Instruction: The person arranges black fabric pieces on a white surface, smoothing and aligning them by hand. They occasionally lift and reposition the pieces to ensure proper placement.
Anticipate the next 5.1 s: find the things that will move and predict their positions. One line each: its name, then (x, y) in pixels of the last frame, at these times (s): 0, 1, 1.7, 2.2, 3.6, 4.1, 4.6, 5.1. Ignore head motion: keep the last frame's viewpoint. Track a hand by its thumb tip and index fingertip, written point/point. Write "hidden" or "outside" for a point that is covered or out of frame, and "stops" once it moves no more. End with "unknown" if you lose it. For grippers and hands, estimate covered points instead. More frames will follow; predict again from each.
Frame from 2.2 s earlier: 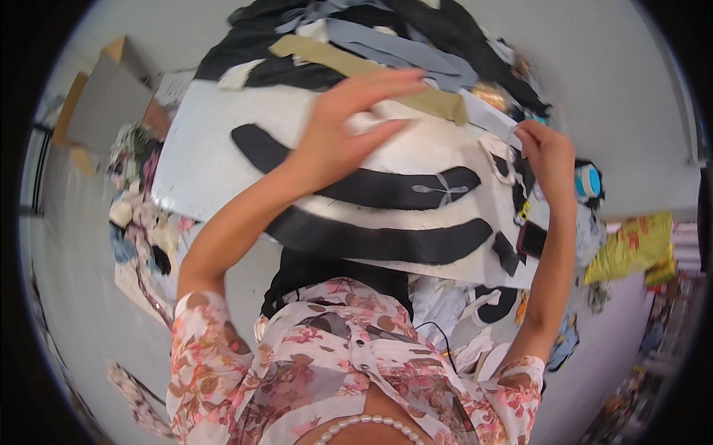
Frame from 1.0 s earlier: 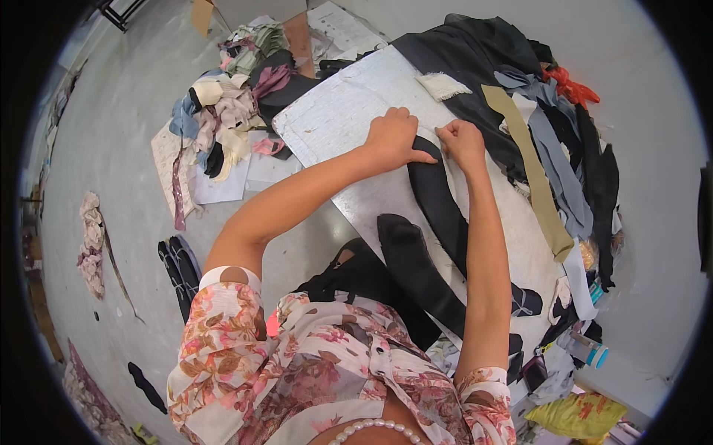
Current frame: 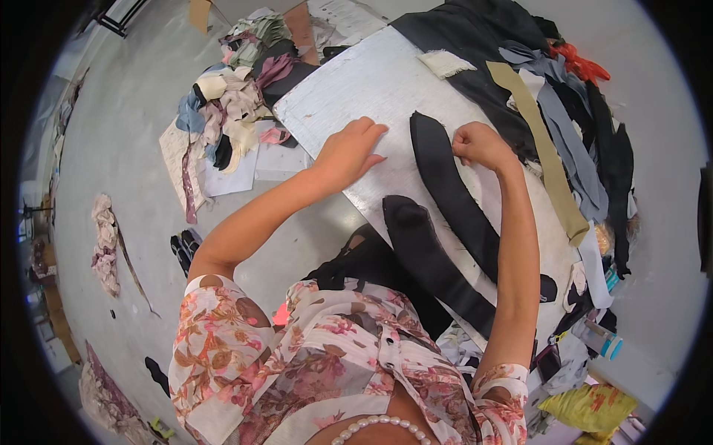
thin grey fabric tie: (457, 157) (401, 171) (442, 157) (447, 163) (444, 162) (446, 152) (454, 154) (447, 174)
left hand: (383, 156)/(386, 128) (359, 178)/(364, 175) (447, 170)/(453, 161) (439, 164)/(446, 160) (435, 155)/(444, 151) (429, 158)/(425, 157) (452, 155)/(440, 162) (449, 164)/(451, 158)
right hand: (454, 151)/(461, 156) (460, 158)/(467, 162) (449, 152)/(442, 130) (459, 148)/(459, 146) (452, 157)/(441, 140) (467, 148)/(466, 145) (468, 154)/(469, 151) (450, 176)/(451, 176)

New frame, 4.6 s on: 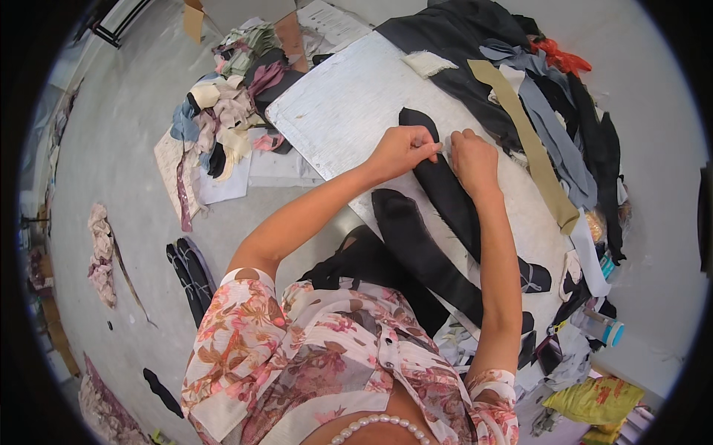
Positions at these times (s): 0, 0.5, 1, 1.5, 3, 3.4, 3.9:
thin grey fabric tie: (441, 149) (435, 168) (442, 151) (435, 151) (444, 158) stops
left hand: (439, 149)/(428, 157) (437, 159)/(438, 153) (436, 150)/(434, 147) (432, 146)/(438, 146) (413, 143)/(431, 126) (447, 193)/(479, 171) (483, 255)/(515, 265)
right hand: (456, 149)/(457, 147) (438, 169)/(439, 170) (453, 156)/(450, 154) (440, 154)/(440, 150) (497, 203)/(499, 190) (556, 341)/(557, 332) (419, 403)/(418, 399)

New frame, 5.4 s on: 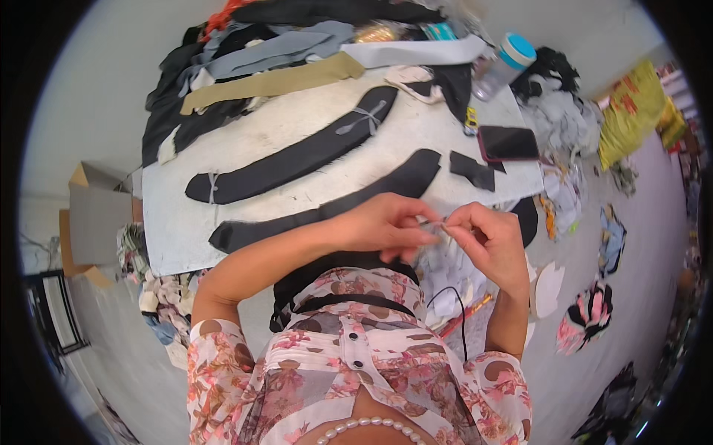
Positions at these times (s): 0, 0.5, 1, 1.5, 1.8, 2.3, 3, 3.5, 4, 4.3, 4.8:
thin grey fabric tie: (435, 225) (334, 87) (379, 79) (373, 147) (333, 114) (301, 125) (315, 130) (328, 142) (327, 142) (331, 147) (333, 141)
left hand: (425, 240)/(434, 228) (299, 95)/(296, 89) (396, 127)/(374, 108) (380, 90)/(375, 71) (315, 96)/(311, 81) (282, 109)/(276, 130) (329, 146)/(332, 140) (329, 144)/(328, 141) (326, 136)/(321, 136) (320, 148)/(328, 140) (318, 145)/(312, 142)
right hand: (448, 231)/(453, 226) (369, 91)/(372, 90) (381, 76)/(385, 76) (365, 150)/(372, 151) (365, 151)/(369, 150) (340, 174)/(344, 172) (315, 110)/(307, 103) (329, 137)/(324, 127) (336, 143)/(335, 143) (341, 132)/(339, 128) (348, 137)/(352, 139)

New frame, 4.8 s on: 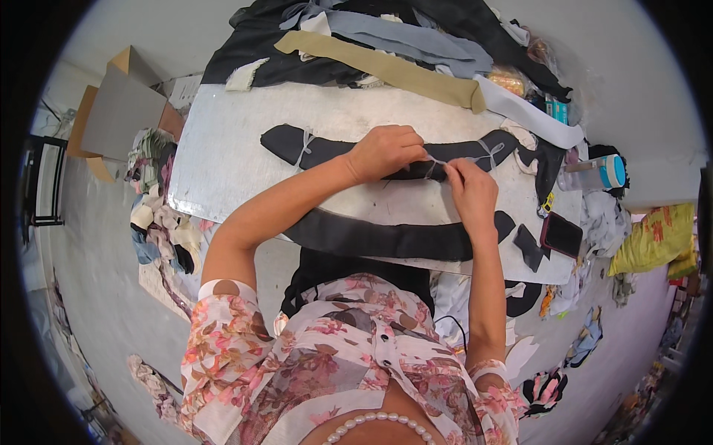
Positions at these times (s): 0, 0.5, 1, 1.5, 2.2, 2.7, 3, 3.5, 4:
thin grey fabric tie: (433, 164) (439, 178) (434, 171) (440, 174) (430, 177) (429, 170) (430, 171) (427, 167) (423, 164)
left hand: (417, 160)/(416, 155) (440, 165)/(430, 168) (421, 191)/(438, 175) (430, 177)/(431, 170) (426, 167)/(432, 166) (428, 166)/(425, 162) (429, 167)/(425, 163) (402, 171)/(414, 163) (357, 164)/(367, 130)
right hand: (448, 167)/(450, 170) (446, 186)/(451, 193) (436, 175)/(433, 188) (445, 172)/(442, 161) (444, 172)/(441, 170) (440, 167)/(438, 160) (441, 168)/(440, 162) (454, 176)/(453, 168) (463, 162)/(465, 133)

